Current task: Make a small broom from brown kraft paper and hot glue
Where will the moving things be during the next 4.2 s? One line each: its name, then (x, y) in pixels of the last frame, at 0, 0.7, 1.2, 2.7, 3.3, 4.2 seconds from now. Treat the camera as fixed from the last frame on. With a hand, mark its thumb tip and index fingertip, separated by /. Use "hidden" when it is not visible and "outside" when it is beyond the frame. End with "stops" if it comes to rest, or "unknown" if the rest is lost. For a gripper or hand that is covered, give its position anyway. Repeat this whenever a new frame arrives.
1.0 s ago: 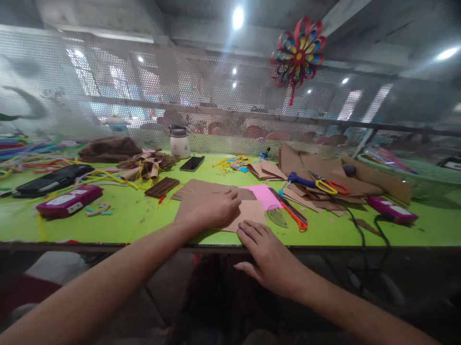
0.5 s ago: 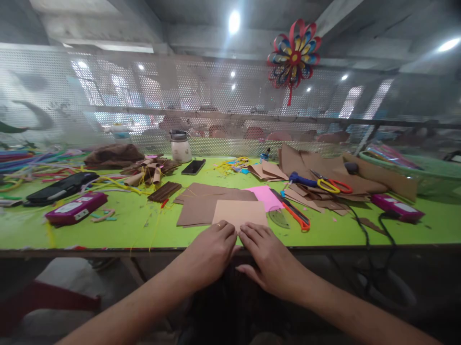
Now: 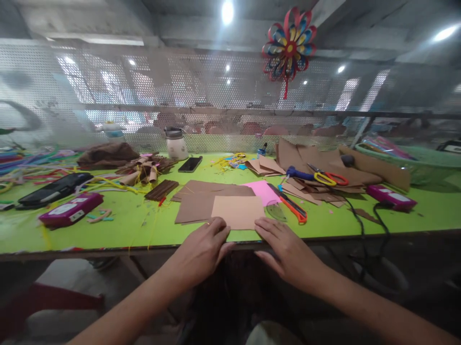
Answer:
orange and black utility knife: (290, 205) (290, 205) (290, 205) (290, 205) (287, 202) (303, 208)
left hand: (231, 245)/(232, 237) (232, 249)/(227, 236) (225, 244)/(219, 233) (238, 200)/(232, 199) (240, 195)/(239, 194) (240, 193)/(240, 190)
right hand: (263, 250)/(255, 229) (253, 252)/(246, 226) (263, 249)/(254, 229) (268, 241)/(262, 228) (287, 205)/(290, 207) (309, 216)/(305, 209)

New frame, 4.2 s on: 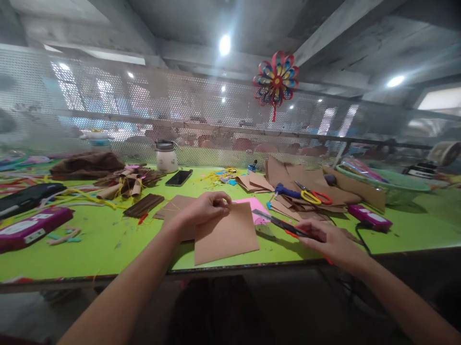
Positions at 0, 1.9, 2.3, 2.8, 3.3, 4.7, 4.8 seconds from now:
light kraft paper sheet: (226, 235) (228, 238) (232, 239) (241, 246) (244, 250) stops
orange and black utility knife: (292, 229) (297, 233) (293, 246) (305, 269) (301, 272) (301, 285) (294, 280)
left hand: (229, 212)/(230, 209) (233, 209)/(233, 211) (235, 211)/(238, 211) (245, 222)/(244, 225) (251, 239)/(251, 240) (253, 240)/(254, 237) (252, 240)/(254, 237)
right hand: (298, 239)/(294, 231) (302, 241)/(296, 229) (300, 252)/(290, 243) (316, 277)/(299, 265) (315, 281)/(292, 267) (315, 296)/(292, 276) (307, 293)/(286, 276)

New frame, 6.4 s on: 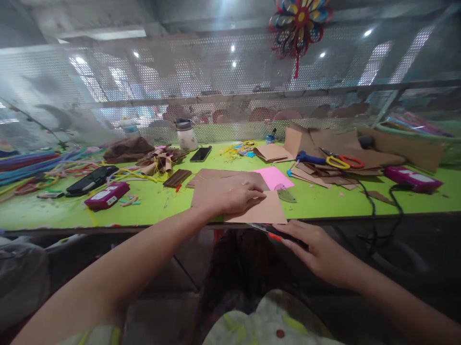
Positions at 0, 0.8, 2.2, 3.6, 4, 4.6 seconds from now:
light kraft paper sheet: (259, 210) (261, 211) (252, 211) (273, 138) (264, 148) (265, 153)
orange and black utility knife: (277, 235) (260, 236) (283, 171) stops
left hand: (262, 201)/(268, 199) (261, 202)/(266, 201) (255, 194)/(254, 193) (245, 187)/(245, 185) (246, 191)/(245, 195) (252, 195)/(249, 193)
right hand: (284, 240)/(270, 229) (269, 242)/(254, 235) (265, 207)/(259, 185) (280, 134)/(280, 134) (268, 147)/(270, 143) (263, 157)/(263, 153)

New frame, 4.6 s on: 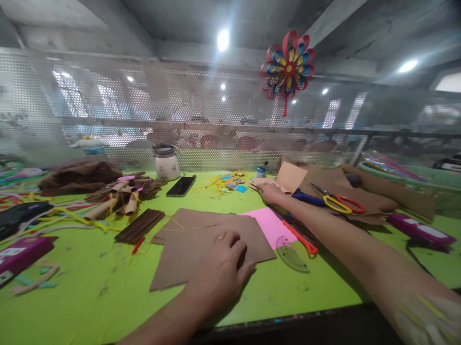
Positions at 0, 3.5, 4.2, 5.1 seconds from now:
dark brown kraft paper sheets: (200, 244) (326, 182) stops
pink paper sheet: (272, 226) (272, 226) (272, 226) (256, 236)
left hand: (254, 262)/(248, 255) (206, 232)/(204, 226) (172, 210)/(172, 212) (145, 219)/(143, 221)
right hand: (258, 194)/(258, 188) (325, 183)/(328, 181) (330, 186)/(326, 189) (268, 228)/(265, 227)

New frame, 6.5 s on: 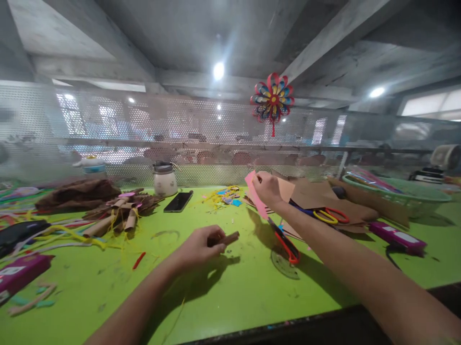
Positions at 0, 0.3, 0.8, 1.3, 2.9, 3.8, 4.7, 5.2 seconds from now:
pink paper sheet: (256, 194) (263, 164) (308, 167) hidden (299, 203) stops
bundle of brown paper strips: (225, 241) (225, 249) (230, 249) (232, 246) (230, 247) (234, 249) (228, 240) (229, 243)
left hand: (225, 244)/(223, 245) (223, 255)/(222, 257) (225, 257)/(224, 258) (231, 255)/(226, 256) (229, 255)/(229, 251) (230, 252)/(231, 248) (229, 243)/(230, 244) (231, 247)/(233, 246)
right hand: (255, 175)/(255, 183) (269, 146)/(269, 151) (306, 167)/(308, 163) (291, 196)/(293, 196) (324, 199)/(324, 196) (244, 251)/(244, 253) (268, 210)/(271, 214) (254, 207)/(255, 204)

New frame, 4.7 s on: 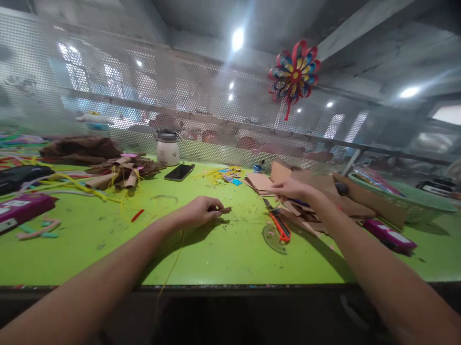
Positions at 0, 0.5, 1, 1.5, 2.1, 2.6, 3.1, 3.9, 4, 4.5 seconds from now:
bundle of brown paper strips: (222, 211) (223, 215) (222, 214) (222, 214) (223, 214) (223, 214) (223, 214) (214, 192) (220, 201) (219, 216)
folded light kraft paper sheet: (280, 173) (280, 173) (280, 173) (275, 176) (277, 178) hidden hidden (228, 256) (231, 254) (233, 253)
left hand: (222, 215)/(223, 216) (224, 219)/(226, 218) (224, 218)/(225, 218) (223, 218)/(224, 216) (222, 218)/(224, 217) (222, 218)/(224, 216) (223, 219)/(224, 216) (219, 198)/(218, 203) (224, 207)/(222, 210) (220, 224)/(220, 225)
right hand: (265, 192)/(267, 196) (252, 189)/(252, 187) unknown

